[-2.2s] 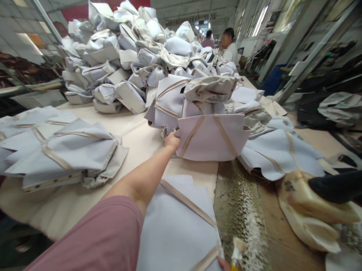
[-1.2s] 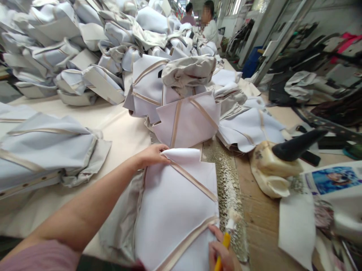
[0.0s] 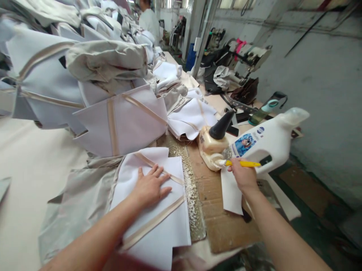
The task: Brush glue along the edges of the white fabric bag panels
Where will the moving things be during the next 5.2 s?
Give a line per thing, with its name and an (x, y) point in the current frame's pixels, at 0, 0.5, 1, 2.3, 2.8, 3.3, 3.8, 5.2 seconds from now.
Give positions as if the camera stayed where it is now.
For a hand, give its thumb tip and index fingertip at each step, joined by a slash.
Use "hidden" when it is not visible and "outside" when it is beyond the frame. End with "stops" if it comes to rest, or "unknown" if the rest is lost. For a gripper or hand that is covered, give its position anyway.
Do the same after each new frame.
yellow-handled glue brush: (240, 163) (242, 164) (242, 178) (190, 153) (197, 180) (197, 179) (199, 180) (204, 221)
right hand: (232, 160)/(229, 163) (235, 160)/(233, 165) (232, 174)/(233, 178) (185, 151)/(185, 155) (189, 175)/(191, 183) (189, 177)/(190, 185) (190, 178)/(191, 184) (192, 214)/(195, 227)

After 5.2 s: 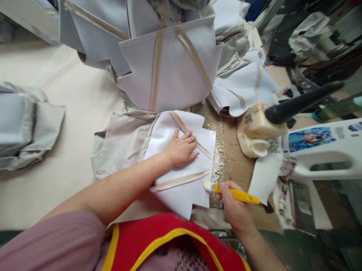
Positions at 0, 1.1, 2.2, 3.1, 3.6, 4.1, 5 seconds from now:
yellow-handled glue brush: (233, 193) (244, 232) (234, 229) (239, 232) (259, 221) (273, 205) (275, 170)
white bag panel with beige straps and grey lining: (165, 158) (165, 158) (172, 160) (162, 176) (167, 171) (172, 167) (184, 167)
left hand: (199, 154)/(197, 147) (199, 154)/(199, 147) (189, 125)/(186, 113) (175, 123)/(173, 112) unknown
right hand: (221, 184)/(219, 194) (231, 218)/(225, 226) (225, 223)/(222, 213) (226, 234)/(227, 230) (248, 214)/(246, 212) (281, 198)/(257, 188) (263, 159)/(253, 161)

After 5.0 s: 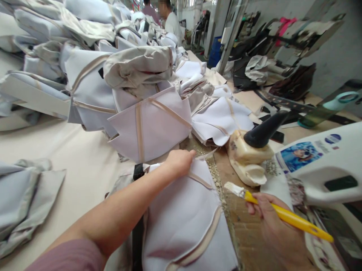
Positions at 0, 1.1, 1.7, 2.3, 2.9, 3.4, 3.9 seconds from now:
yellow-handled glue brush: (276, 211) (222, 161) (220, 160) (222, 171) (219, 169) (230, 189) (234, 196)
white bag panel with beige straps and grey lining: (178, 222) (175, 214) (172, 212) (172, 217) stops
left hand: (189, 163)/(193, 158) (200, 170)/(194, 161) (208, 187)/(204, 177) (204, 203)/(205, 187) stops
right hand: (258, 198)/(251, 200) (213, 158)/(215, 167) (212, 158)/(214, 167) (213, 167)/(217, 177) (211, 165)/(214, 174) (219, 181)/(221, 191) (222, 190)/(225, 200)

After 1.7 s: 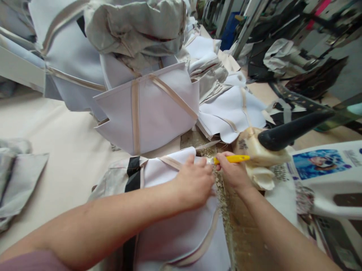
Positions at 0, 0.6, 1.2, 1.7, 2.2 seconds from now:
yellow-handled glue brush: (229, 160) (230, 173) (227, 170) (238, 194) (242, 202)
left hand: (212, 189)/(207, 176) (206, 206)/(208, 187) stops
right hand: (219, 157)/(220, 166) (219, 167)/(222, 178) (217, 164)/(219, 175) (226, 184)/(226, 194) (228, 194)/(229, 205)

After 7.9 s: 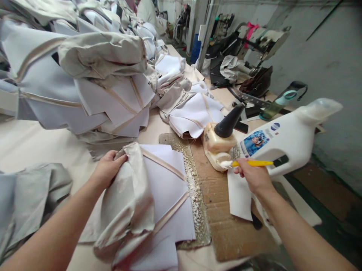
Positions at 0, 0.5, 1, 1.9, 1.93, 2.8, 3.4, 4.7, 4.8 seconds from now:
yellow-handled glue brush: (247, 163) (242, 182) (244, 188) (223, 165) (222, 164) (193, 152) (203, 177) (201, 183) (202, 199)
left hand: (125, 155)/(122, 157) (169, 172)/(172, 162) unknown
right hand: (238, 158)/(237, 163) (234, 179)/(229, 178) (234, 184)/(230, 186) unknown

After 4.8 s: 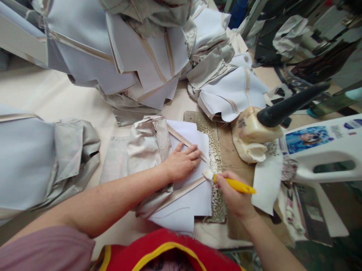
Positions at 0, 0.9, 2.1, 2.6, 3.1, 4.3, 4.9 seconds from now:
yellow-handled glue brush: (230, 182) (231, 226) (305, 253) (318, 253) (237, 155) (232, 157) (231, 163)
white bag panel with beige straps and grey lining: (169, 173) (169, 173) (173, 180) (171, 184) (176, 177) stops
left hand: (196, 168)/(200, 162) (193, 207)/(197, 193) (127, 253)/(148, 234) (183, 123)/(182, 120) (201, 158)/(202, 147) (206, 174)/(205, 161) (205, 174)/(205, 161)
right hand: (219, 175)/(218, 183) (218, 213)/(217, 222) (283, 232)/(270, 224) (290, 227)/(282, 227) (228, 148)/(225, 154) (220, 152)/(220, 158) (221, 158)/(221, 165)

